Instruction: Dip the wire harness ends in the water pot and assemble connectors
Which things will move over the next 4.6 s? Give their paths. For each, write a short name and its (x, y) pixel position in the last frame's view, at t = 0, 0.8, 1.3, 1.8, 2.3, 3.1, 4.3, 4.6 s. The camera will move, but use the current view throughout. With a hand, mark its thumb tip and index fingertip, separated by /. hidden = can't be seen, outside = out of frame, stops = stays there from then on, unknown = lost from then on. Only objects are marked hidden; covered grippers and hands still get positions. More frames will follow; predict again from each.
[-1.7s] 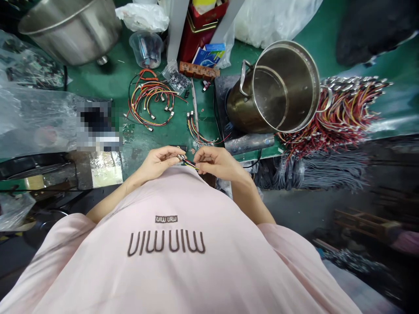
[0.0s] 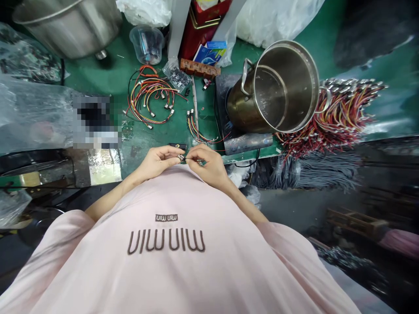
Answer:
red, yellow and black wire harness: (186, 160) (187, 162) (187, 160) (186, 159) (185, 146) (179, 143) (182, 152) (182, 153)
left hand: (182, 160)/(184, 153) (180, 154)/(180, 152) (180, 156)/(182, 151) (182, 157)/(181, 156) (171, 136)/(169, 140) (177, 142)/(177, 145) (177, 145)/(174, 147) (179, 147)/(173, 155)
right hand: (190, 159)/(187, 162) (190, 163)/(190, 160) (190, 160)/(190, 159) (188, 161)/(187, 166) (186, 157)/(180, 147) (176, 150)/(179, 155) (184, 156)/(184, 153) (188, 155)/(186, 157)

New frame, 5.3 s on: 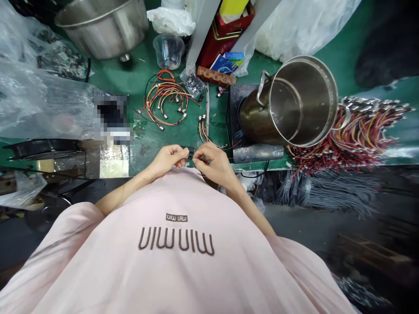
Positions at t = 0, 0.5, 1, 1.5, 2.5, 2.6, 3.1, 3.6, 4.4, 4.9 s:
red, yellow and black wire harness: (192, 159) (191, 159) (201, 155) (200, 149) (202, 152) (208, 149) (211, 138) (208, 141) stops
red, yellow and black wire harness: hidden hidden hidden hidden hidden hidden hidden (152, 112) (186, 151) (188, 160)
left hand: (192, 150)/(182, 159) (192, 148)/(181, 158) (182, 142)/(176, 154) (181, 139)/(175, 151) (187, 142)/(183, 147) (187, 142)/(186, 146) (178, 140)/(179, 144) (173, 148)/(173, 151) (190, 160)/(187, 166) (175, 137)/(183, 137)
right hand: (196, 159)/(195, 163) (195, 159)/(194, 163) (202, 102)/(199, 97) (208, 101)/(204, 99) (211, 159)/(203, 167) (218, 155)/(210, 162) (212, 137)/(213, 134) (161, 130)/(164, 125) (181, 157)/(188, 160) (197, 174)/(196, 180)

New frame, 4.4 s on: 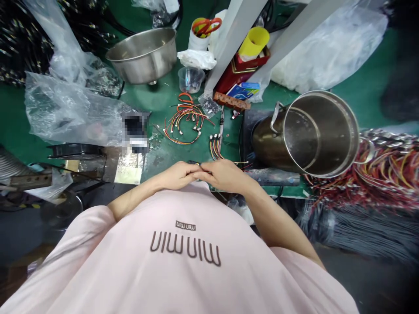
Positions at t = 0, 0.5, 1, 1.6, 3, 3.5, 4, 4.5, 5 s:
red, yellow and black wire harness: (198, 168) (199, 177) (205, 177) (204, 182) (206, 180) (205, 180) (205, 180) (208, 180) (212, 180)
left hand: (202, 177)/(198, 183) (190, 154)/(197, 154) (200, 166)/(197, 165) (204, 177)/(198, 175) (203, 172)/(201, 172) (204, 173)/(198, 175) (204, 173)/(197, 175) (199, 165)/(199, 167) (200, 168)/(202, 167)
right hand: (193, 173)/(199, 177) (207, 192)/(205, 197) (207, 185)/(206, 187) (203, 183)/(204, 189) (210, 184)/(209, 187) (209, 181)/(207, 184) (208, 181)/(205, 184) (211, 181)/(212, 177) (216, 180)/(216, 178)

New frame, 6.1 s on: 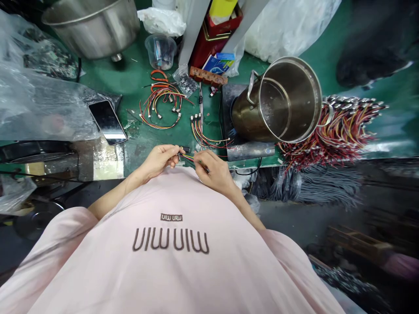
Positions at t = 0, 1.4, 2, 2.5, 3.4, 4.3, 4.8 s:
red, yellow and black wire harness: (189, 158) (186, 158) (193, 149) (192, 153) (191, 158) (188, 162) (187, 161)
left hand: (182, 147)/(184, 154) (187, 152)/(184, 159) (165, 126)/(171, 138) (166, 132)/(172, 141) (167, 140)/(174, 146) (179, 148)/(184, 153) (181, 147)/(184, 154)
right hand: (199, 163)/(192, 165) (187, 156)/(187, 159) (207, 158)/(204, 154) (201, 159)/(202, 158) (199, 168)/(203, 167) (191, 161)/(191, 160) (189, 164)/(189, 163)

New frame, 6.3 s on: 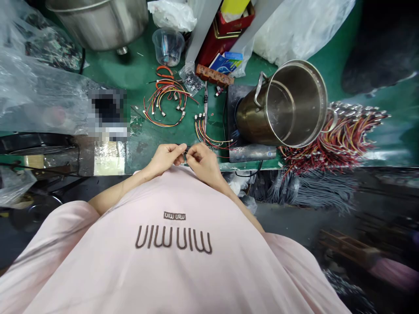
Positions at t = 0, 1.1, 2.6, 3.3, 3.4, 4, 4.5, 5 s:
red, yellow and black wire harness: (187, 156) (187, 157) (205, 137) stops
red, yellow and black wire harness: hidden hidden (160, 125) (162, 124) (164, 129) (179, 159) (192, 155) (190, 160)
left hand: (189, 144)/(184, 158) (189, 147)/(184, 153) (172, 140)/(173, 143) (176, 133)/(178, 140) (183, 147)/(184, 151) (187, 165)/(187, 165) (182, 143)/(185, 147) (195, 151)/(195, 148)
right hand: (189, 156)/(190, 158) (189, 158)/(190, 159) (173, 122)/(170, 123) (172, 141)/(163, 138) (166, 148)/(155, 146) (180, 161)/(195, 169) (198, 164)/(191, 164) (193, 163)/(193, 170)

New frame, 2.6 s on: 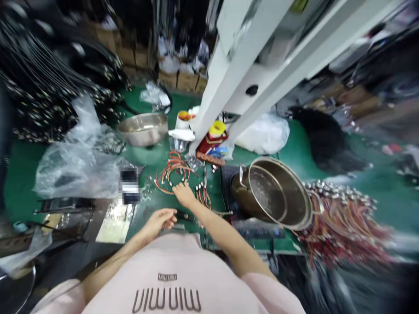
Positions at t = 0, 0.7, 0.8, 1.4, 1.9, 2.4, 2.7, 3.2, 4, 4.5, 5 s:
red, yellow and black wire harness: (167, 192) (169, 197) (170, 201) (180, 231) (192, 228) (190, 234) (193, 231) (195, 238) (193, 231) stops
left hand: (176, 210)/(177, 212) (180, 206)/(181, 210) (184, 218)/(185, 222) (187, 238)/(187, 237) (184, 215)/(187, 218) (193, 226)/(194, 221) (193, 224)/(194, 220) (193, 226)/(194, 218) (192, 227)/(192, 220) (188, 221)/(187, 216) (188, 223)/(188, 216)
right hand: (178, 191)/(175, 191) (175, 213)/(168, 209) (170, 220)/(161, 217) (181, 234)/(194, 244) (196, 239)/(191, 237) (192, 237)/(192, 245) (196, 232)/(198, 241) (197, 240)/(198, 244) (194, 232)/(194, 237) (198, 235)/(198, 235) (198, 237)/(198, 240)

